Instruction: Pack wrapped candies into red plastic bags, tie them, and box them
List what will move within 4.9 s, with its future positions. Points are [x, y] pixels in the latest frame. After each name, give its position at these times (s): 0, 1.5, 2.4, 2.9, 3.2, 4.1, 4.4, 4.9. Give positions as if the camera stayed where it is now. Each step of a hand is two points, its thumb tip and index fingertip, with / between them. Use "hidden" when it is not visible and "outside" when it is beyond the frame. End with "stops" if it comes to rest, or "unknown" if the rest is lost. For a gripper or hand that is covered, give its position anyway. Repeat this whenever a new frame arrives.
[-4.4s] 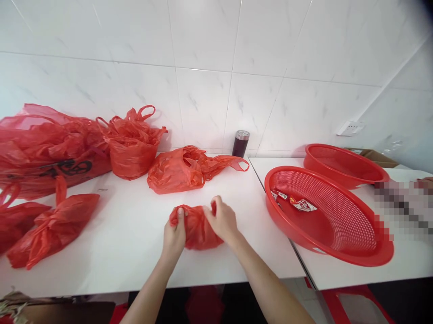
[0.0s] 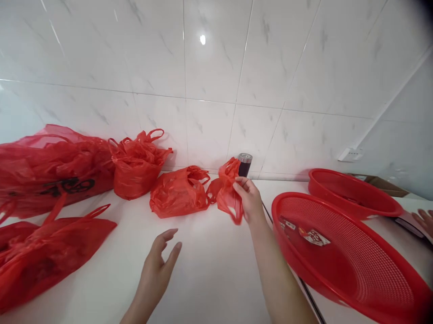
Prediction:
red plastic bag: [230, 189] [206, 284] [227, 310] [232, 280] [246, 270] [238, 266] [239, 267] [222, 269]
red plastic colander basket: [348, 257] [341, 251] [351, 257] stops
red wrapped candies: [287, 225] [287, 225] [294, 248] [306, 211] [244, 254] stops
red and white wrapped candies: [315, 237] [315, 237] [315, 237] [315, 237] [315, 237] [293, 228] [282, 224] [227, 275]
left hand: [177, 244]/[177, 233] [180, 255]/[185, 254] [197, 275]/[196, 266] [211, 254]/[212, 253] [224, 246]/[225, 243] [216, 264]/[212, 252] [207, 256]/[205, 243] [189, 245]/[191, 235]
right hand: [235, 185]/[233, 182] [295, 261]/[292, 241] [292, 258]/[282, 238] [296, 212]/[296, 212] [243, 262]/[239, 249] [302, 261]/[299, 257] [279, 226]/[273, 210] [318, 309]/[289, 264]

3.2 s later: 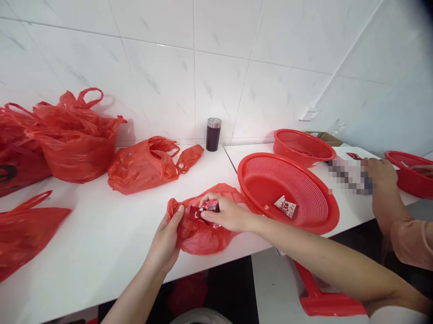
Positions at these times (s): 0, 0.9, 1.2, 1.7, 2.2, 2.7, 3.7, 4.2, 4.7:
red plastic bag: [206, 221] [199, 220] [199, 220] [184, 227] [187, 225] [180, 216] [159, 227] [149, 223] [160, 215]
red plastic colander basket: [288, 193] [288, 193] [288, 193] [288, 194] [272, 169] [299, 144] stops
red and white wrapped candies: [285, 207] [252, 185] [240, 177] [191, 228] [191, 228] hidden hidden hidden hidden
left hand: [185, 206]/[189, 204] [177, 222]/[176, 214] [167, 218]/[168, 207] [149, 212]/[153, 204] [154, 224]/[158, 220] [92, 203]/[102, 207] [169, 164]/[173, 181] [153, 164]/[157, 186] [152, 192]/[167, 193]
right hand: [204, 215]/[202, 206] [258, 204]/[256, 202] [233, 179]/[231, 167] [264, 232]/[246, 208] [256, 190]/[248, 177] [248, 178]/[242, 161] [163, 167]/[161, 158] [167, 180]/[157, 179] [168, 177]/[160, 168]

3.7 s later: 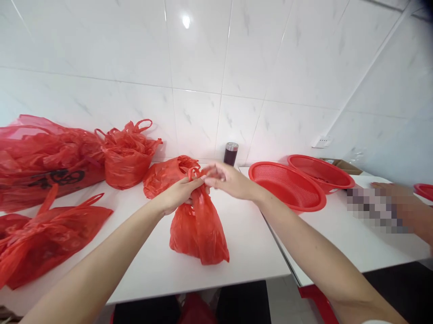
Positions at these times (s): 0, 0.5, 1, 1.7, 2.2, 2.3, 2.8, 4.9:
red plastic bag: [199, 225] [190, 221] [194, 218] [193, 230] [195, 223] [195, 221] [196, 222] [156, 204]
red plastic bag: [210, 174] [210, 174] [210, 174] [210, 174] [210, 174] [210, 174] [210, 174] [216, 186]
left hand: [209, 177]/[209, 191] [197, 177]/[197, 193] [190, 199]/[200, 201] [170, 215]/[174, 222] [177, 209]/[177, 212] [181, 210]/[176, 212] [168, 213]/[169, 220] [211, 197]/[206, 191]
right hand: [206, 179]/[203, 173] [207, 189]/[201, 187] [204, 188]/[196, 181] [206, 210]/[213, 211] [211, 202]/[214, 204] [211, 203]/[213, 205] [220, 199]/[220, 202] [226, 180]/[227, 178]

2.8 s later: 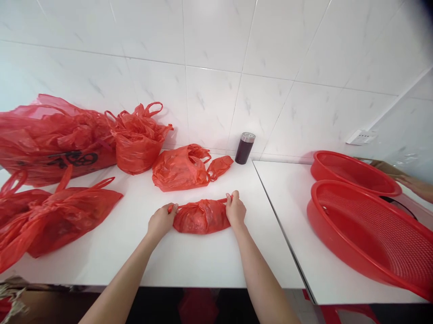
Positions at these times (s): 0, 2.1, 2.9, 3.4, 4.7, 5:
red plastic bag: [202, 217] [152, 205] stops
red plastic bag: [220, 167] [225, 182] [211, 181] [217, 238] [254, 263] [254, 266]
red plastic colander basket: [373, 234] [373, 234] [373, 234] [373, 234] [357, 229] [338, 234]
handful of wrapped candies: hidden hidden hidden hidden [306, 208] [284, 211]
left hand: [173, 205]/[175, 211] [220, 198]/[214, 189] [192, 187]/[195, 186] [211, 199]/[211, 187] [219, 225]/[208, 198] [216, 229]/[205, 204]
right hand: [229, 194]/[229, 198] [239, 177]/[241, 175] [268, 200]/[267, 200] [221, 230]/[214, 222] [308, 211]/[300, 201] [289, 203]/[292, 192]

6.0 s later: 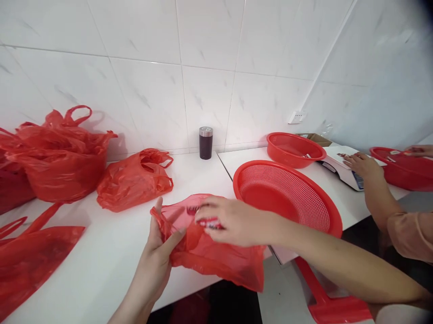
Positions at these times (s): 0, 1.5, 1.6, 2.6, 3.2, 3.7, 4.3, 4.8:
red plastic bag: [213, 248] hidden hidden hidden hidden [112, 268] [147, 236] [141, 239]
handful of wrapped candies: [206, 221] [148, 265] hidden hidden hidden hidden hidden hidden
right hand: [212, 227]/[196, 220] [236, 219]/[257, 204] [237, 183]/[248, 175] [134, 252]/[136, 244] [159, 218]/[159, 225] [194, 208]/[193, 211] [190, 198]/[188, 201] [188, 202]/[186, 204]

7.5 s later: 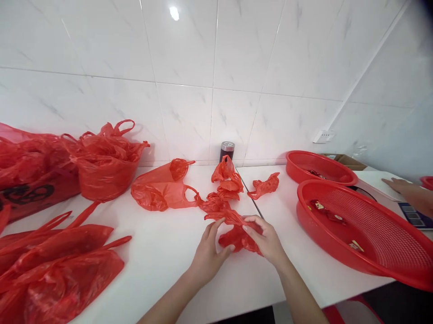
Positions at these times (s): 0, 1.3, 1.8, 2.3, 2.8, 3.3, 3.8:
red plastic bag: [238, 234] [210, 243] [209, 247] [204, 252] [235, 294] [232, 314] [237, 314]
red plastic colander basket: [362, 227] [362, 227] [362, 227] [362, 227] [357, 232] [312, 222] [312, 222]
handful of wrapped candies: [326, 211] [326, 211] [326, 211] [326, 211] [326, 211] [270, 208] [292, 212]
left hand: [228, 241]/[223, 219] [173, 266]/[172, 253] [190, 243]/[193, 244] [174, 240]/[173, 237] [176, 271]/[181, 246] [181, 268]/[178, 258] [189, 268]/[184, 262]
right hand: [245, 225]/[242, 223] [255, 228]/[241, 215] [226, 245]/[219, 248] [238, 265]/[230, 256] [305, 227]/[304, 217] [277, 210]/[277, 198] [292, 220]/[283, 212]

